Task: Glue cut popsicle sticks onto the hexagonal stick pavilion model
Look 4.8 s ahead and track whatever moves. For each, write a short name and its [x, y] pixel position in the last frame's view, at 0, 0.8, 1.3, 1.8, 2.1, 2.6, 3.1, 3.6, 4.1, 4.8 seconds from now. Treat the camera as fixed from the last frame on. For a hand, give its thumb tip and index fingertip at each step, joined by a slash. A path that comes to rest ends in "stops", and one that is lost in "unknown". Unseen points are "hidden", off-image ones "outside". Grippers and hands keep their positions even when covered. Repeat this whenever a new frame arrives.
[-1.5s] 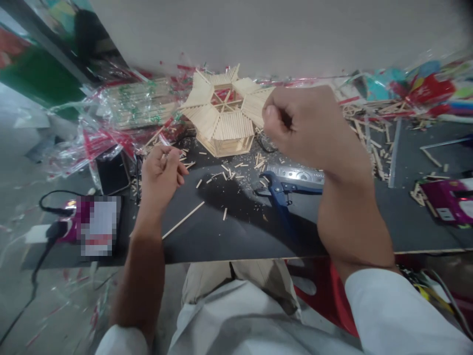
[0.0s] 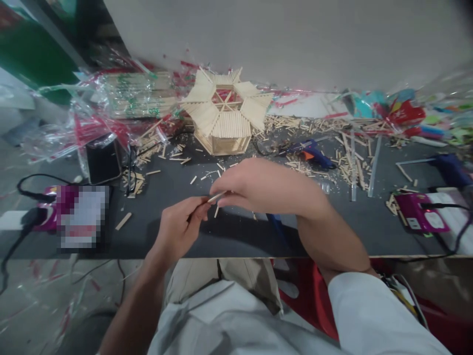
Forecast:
long thin wooden stick: [209, 201] [259, 170] [257, 164] [254, 161] [253, 164] [255, 164] [256, 165] [257, 166] [253, 165] [236, 187]
left hand: [204, 204]/[209, 214] [259, 147]/[260, 149] [259, 143]/[257, 146] [258, 147]/[256, 150] [255, 150]/[250, 155] [254, 148]/[252, 154] [255, 143]/[249, 151] [255, 140]/[248, 148] [253, 139]/[255, 144] [249, 161]/[254, 165]
right hand: [221, 196]/[220, 199] [261, 126]/[258, 127] [258, 124]/[256, 127] [258, 123]/[257, 125] [257, 124]/[256, 125] [257, 122]/[256, 126] [259, 123]/[259, 124] [259, 114]/[257, 122] [256, 109]/[261, 122] [267, 223]/[279, 187]

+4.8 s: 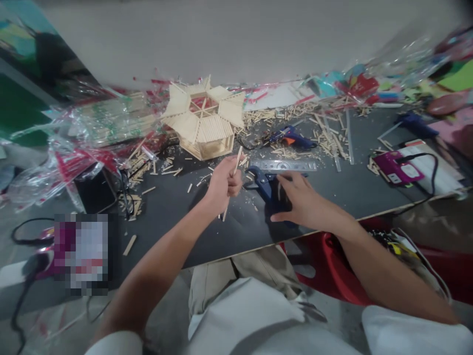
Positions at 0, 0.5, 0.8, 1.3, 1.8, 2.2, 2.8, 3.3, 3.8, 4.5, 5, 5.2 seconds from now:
long thin wooden stick: [232, 184] [221, 185] [214, 186] [205, 192] [201, 193] [201, 195] [201, 196] [199, 200] [202, 207] [207, 242] hidden hidden
blue-handled cutter: [269, 192] [271, 183] [258, 192] [249, 191] [245, 191] [243, 188] [244, 189] [243, 191] [245, 194] [249, 209] stops
right hand: [269, 213]/[272, 177] [278, 193]/[280, 192] [267, 200]/[269, 211] [255, 200]/[255, 208] [251, 203]/[247, 206] [249, 198]/[250, 209] [246, 198]/[254, 213] [246, 200]/[254, 216] [249, 203]/[257, 218] [255, 216]/[270, 234] stops

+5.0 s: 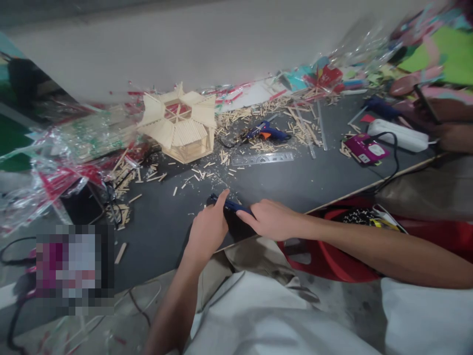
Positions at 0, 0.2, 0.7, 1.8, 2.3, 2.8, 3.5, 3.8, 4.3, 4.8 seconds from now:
blue-handled cutter: [231, 205] [230, 205] [227, 206] [224, 206] [220, 204] [220, 202] [219, 200] [217, 202] stops
left hand: [218, 214]/[226, 191] [216, 214]/[224, 191] [213, 213]/[220, 191] [213, 218]/[219, 195] [209, 211]/[215, 191] [208, 206]/[214, 188] [205, 207]/[211, 186] [205, 209]/[212, 189] [206, 215]/[209, 196] [204, 210]/[208, 198]
right hand: [237, 212]/[255, 225] [235, 211]/[253, 225] [231, 210]/[248, 222] [230, 212]/[250, 224] [225, 209]/[245, 220] [224, 207]/[241, 216] [225, 207]/[231, 212] [219, 207]/[233, 213] [216, 210]/[237, 219] [214, 207]/[235, 211]

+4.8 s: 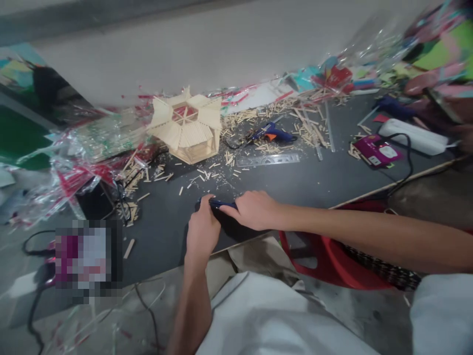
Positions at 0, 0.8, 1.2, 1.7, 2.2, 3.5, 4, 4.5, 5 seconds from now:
long thin wooden stick: hidden [171, 205] [186, 190] stops
blue-handled cutter: [220, 205] [254, 189] [255, 189] [255, 188] [254, 187] [256, 191] stops
blue hot glue gun with orange trigger: [273, 133] [273, 133] [273, 133] [273, 133] [273, 133] [273, 133] [273, 133] [272, 133] [274, 122]
short cut wooden stick piece: hidden [217, 196] hidden hidden hidden [225, 152] [224, 150] hidden hidden
left hand: [209, 210]/[213, 198] [204, 197]/[207, 190] [214, 196]/[217, 199] [214, 186]/[217, 188] [214, 185]/[222, 187] [227, 161]/[230, 152] [220, 157]/[222, 149] [203, 143]/[205, 135] [194, 139]/[194, 130]
right hand: [218, 207]/[239, 212] [255, 196]/[271, 192] [254, 197]/[268, 184] [252, 196]/[266, 176] [247, 194]/[256, 176] [225, 149]/[228, 156] [226, 149]/[227, 157] [267, 137]/[281, 123] [268, 133]/[278, 123]

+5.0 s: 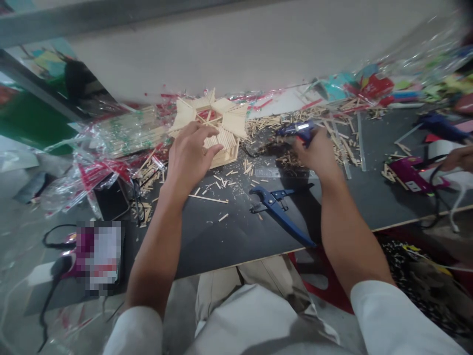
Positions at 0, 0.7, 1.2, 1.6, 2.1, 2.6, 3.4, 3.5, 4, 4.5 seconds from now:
blue hot glue gun with orange trigger: [302, 131] [262, 104] [261, 103] [263, 100] [263, 97] [263, 96] [288, 88] [292, 101] [303, 141] [303, 141]
left hand: [218, 146]/[219, 136] [210, 146]/[209, 134] [210, 147]/[208, 136] [210, 147]/[209, 137] [213, 148]/[210, 137] [213, 148]/[212, 138] [212, 145]/[216, 135] [212, 143]/[214, 135] [225, 142]/[217, 131] [234, 145]/[224, 133]
right hand: [293, 142]/[304, 132] [267, 119]/[267, 108] [268, 120]/[266, 111] [269, 117]/[268, 108] [270, 114]/[268, 104] [268, 110]/[266, 97] [285, 108]/[288, 98] [290, 117]/[294, 115] [269, 122]/[269, 118] [230, 152]/[227, 145]

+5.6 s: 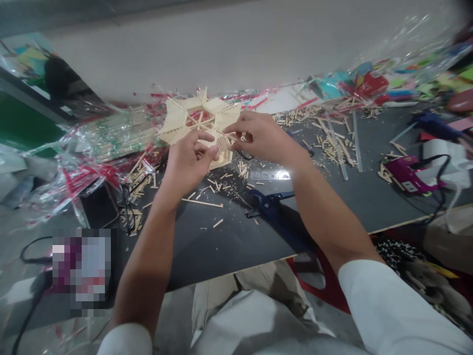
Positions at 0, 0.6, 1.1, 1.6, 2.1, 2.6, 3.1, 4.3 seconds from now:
left hand: [216, 149]/[214, 143] [217, 152]/[216, 148] [224, 159]/[226, 138] [224, 160]/[226, 138] [223, 161]/[225, 139] [226, 166]/[226, 146] [239, 184]/[239, 174] [218, 190]/[215, 193]
right hand: [231, 146]/[223, 137] [233, 145]/[227, 143] [236, 148]/[228, 139] [234, 146]/[226, 140] [233, 146]/[225, 141] [232, 150]/[227, 142] [234, 153]/[233, 143] [282, 156]/[295, 142]

